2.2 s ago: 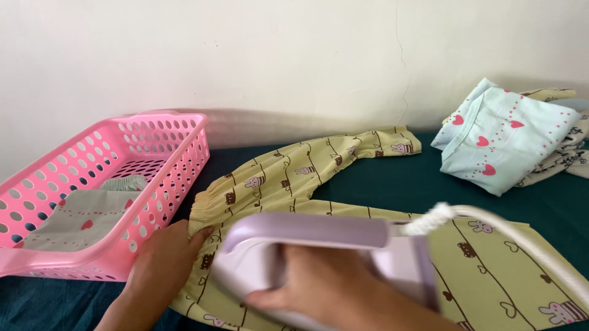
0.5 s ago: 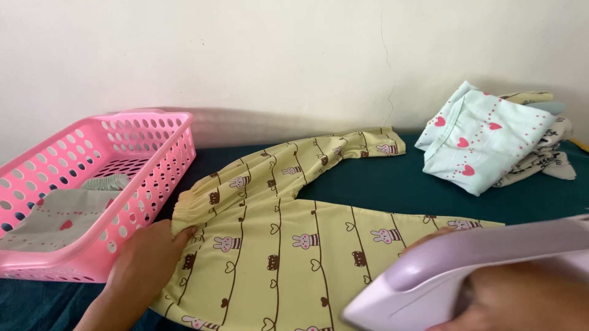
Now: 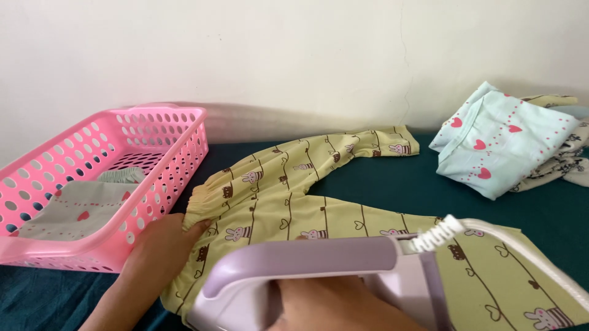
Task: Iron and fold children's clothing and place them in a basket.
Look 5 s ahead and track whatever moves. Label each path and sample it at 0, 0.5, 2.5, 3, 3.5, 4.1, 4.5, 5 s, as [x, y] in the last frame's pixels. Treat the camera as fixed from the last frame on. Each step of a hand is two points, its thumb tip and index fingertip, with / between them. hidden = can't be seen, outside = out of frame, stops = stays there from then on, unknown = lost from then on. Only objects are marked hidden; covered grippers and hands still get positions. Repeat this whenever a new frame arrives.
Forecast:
yellow bunny-print pants: [294, 216] [297, 224] [298, 229] [296, 224] [296, 224] [296, 224] [296, 224] [329, 231]
left hand: [205, 223]/[185, 239] [204, 225]/[186, 238] [196, 224]/[180, 238] [250, 226]/[232, 189] [365, 275]/[357, 234] [331, 245]/[323, 219] [326, 210]/[318, 192] [321, 201]/[320, 186]

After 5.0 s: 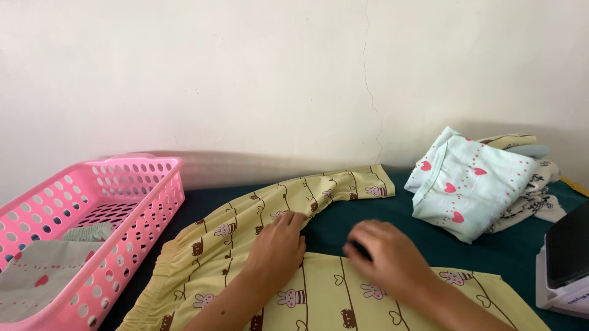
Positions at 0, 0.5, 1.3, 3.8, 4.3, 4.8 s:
yellow bunny-print pants: [308, 271] [298, 267] [300, 250] [277, 256] [282, 252] [287, 251]
left hand: [302, 237]/[301, 220] [287, 246]/[289, 235] [277, 283]/[285, 271] unknown
right hand: [346, 248]/[352, 233] [336, 259]/[348, 252] [408, 215]/[397, 197] [360, 285]/[353, 267] [415, 259]/[395, 242] [414, 255]/[409, 243]

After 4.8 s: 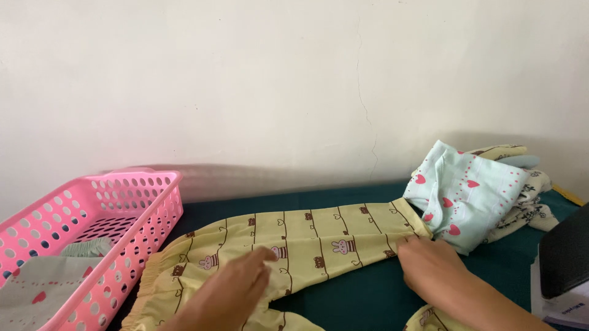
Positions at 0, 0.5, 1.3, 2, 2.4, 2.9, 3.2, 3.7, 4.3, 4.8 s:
yellow bunny-print pants: [285, 262] [283, 264] [281, 260] [281, 258] [274, 257] [271, 259] [272, 256] [277, 258] stops
left hand: [268, 281]/[272, 271] [246, 236]/[243, 221] [217, 226]/[216, 214] [199, 255]/[192, 239] [148, 295]/[144, 273] [127, 294]/[138, 256] [138, 299]/[155, 282] [213, 266]/[218, 249] [216, 274]/[205, 237] [238, 303]/[230, 262]
right hand: [411, 265]/[406, 252] [395, 238]/[412, 245] [398, 213]/[398, 202] [386, 214]/[390, 192] [273, 317]/[268, 303] [244, 322]/[238, 295] [230, 318]/[228, 290] [218, 319]/[210, 285] [243, 294]/[247, 263] [370, 247]/[386, 222]

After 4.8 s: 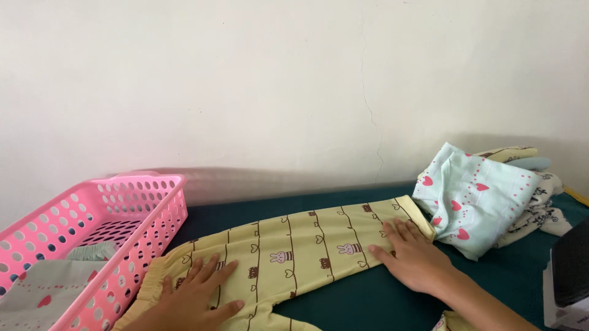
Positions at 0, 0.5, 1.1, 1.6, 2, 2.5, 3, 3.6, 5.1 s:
purple and white iron: [569, 278] [569, 278] [569, 278] [569, 278] [569, 278] [577, 252] [582, 239] [339, 238] [400, 220]
left hand: [239, 305]/[231, 263] [314, 301]/[318, 286] [314, 306]/[315, 289] [261, 276]/[249, 247] [255, 276]/[236, 246] [252, 278]/[235, 248] [253, 279]/[235, 248] [253, 280]/[237, 248] [243, 278]/[237, 248]
right hand: [373, 248]/[389, 223] [415, 249]/[410, 243] [328, 273]/[317, 246] [377, 240]/[382, 214] [438, 250]/[429, 239] unknown

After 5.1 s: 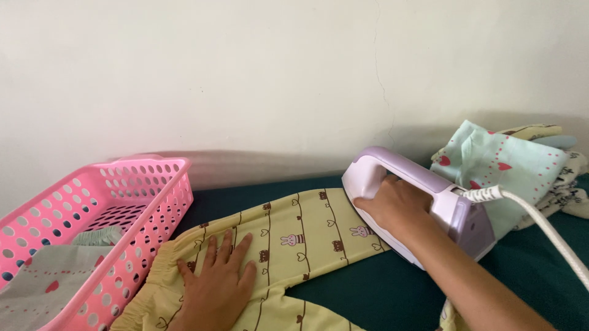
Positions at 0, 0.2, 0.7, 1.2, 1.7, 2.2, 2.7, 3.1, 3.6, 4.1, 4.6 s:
purple and white iron: [419, 207] [432, 219] [405, 235] [327, 253] [267, 260] [261, 256] [366, 229] [414, 228] [387, 259] [349, 261] [270, 260]
yellow bunny-print pants: [287, 257] [287, 257] [287, 257] [229, 264] [365, 236] [359, 235] [276, 261] [287, 260] [278, 256] [246, 258] [366, 237]
left hand: [251, 267]/[244, 237] [251, 268]/[246, 235] [229, 258]/[216, 227] [183, 280]/[160, 265] [183, 257]/[164, 249] [173, 257]/[166, 242] [169, 273]/[183, 242] [188, 258]/[176, 241] [188, 258]/[175, 240] [178, 257]/[174, 234] [179, 244]/[170, 231]
right hand: [354, 206]/[390, 190] [361, 208]/[399, 186] [361, 259]/[374, 220] [289, 298]/[298, 250] [238, 297]/[253, 253] [229, 287]/[245, 245] [314, 245]/[339, 216] [360, 238]/[384, 207] [353, 296]/[355, 247] [316, 306]/[318, 253] [234, 293]/[251, 245]

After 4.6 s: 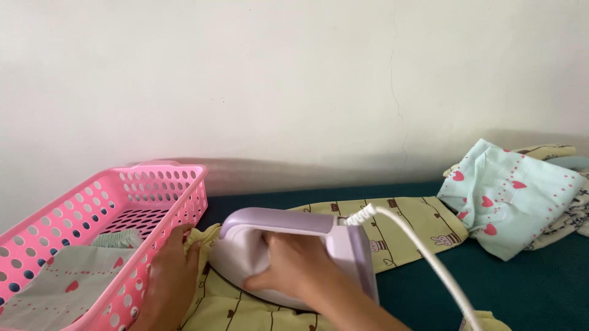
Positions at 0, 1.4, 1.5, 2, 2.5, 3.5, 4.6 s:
purple and white iron: [294, 260] [434, 237] [431, 234] [331, 253] [292, 250] [502, 228] outside
yellow bunny-print pants: [382, 244] [298, 264] [297, 264] [250, 282] [256, 303] [295, 262] [297, 261]
left hand: [197, 243]/[188, 229] [192, 255]/[189, 237] [191, 256]/[188, 238] [192, 253]/[185, 238] [190, 256]/[185, 241] [183, 253]/[182, 236] [201, 246]/[188, 238]
right hand: [251, 292]/[267, 246] [365, 241]/[393, 213] [361, 230]/[397, 210] [285, 285]/[305, 243] [251, 275]/[270, 234] [432, 198]/[449, 197] outside

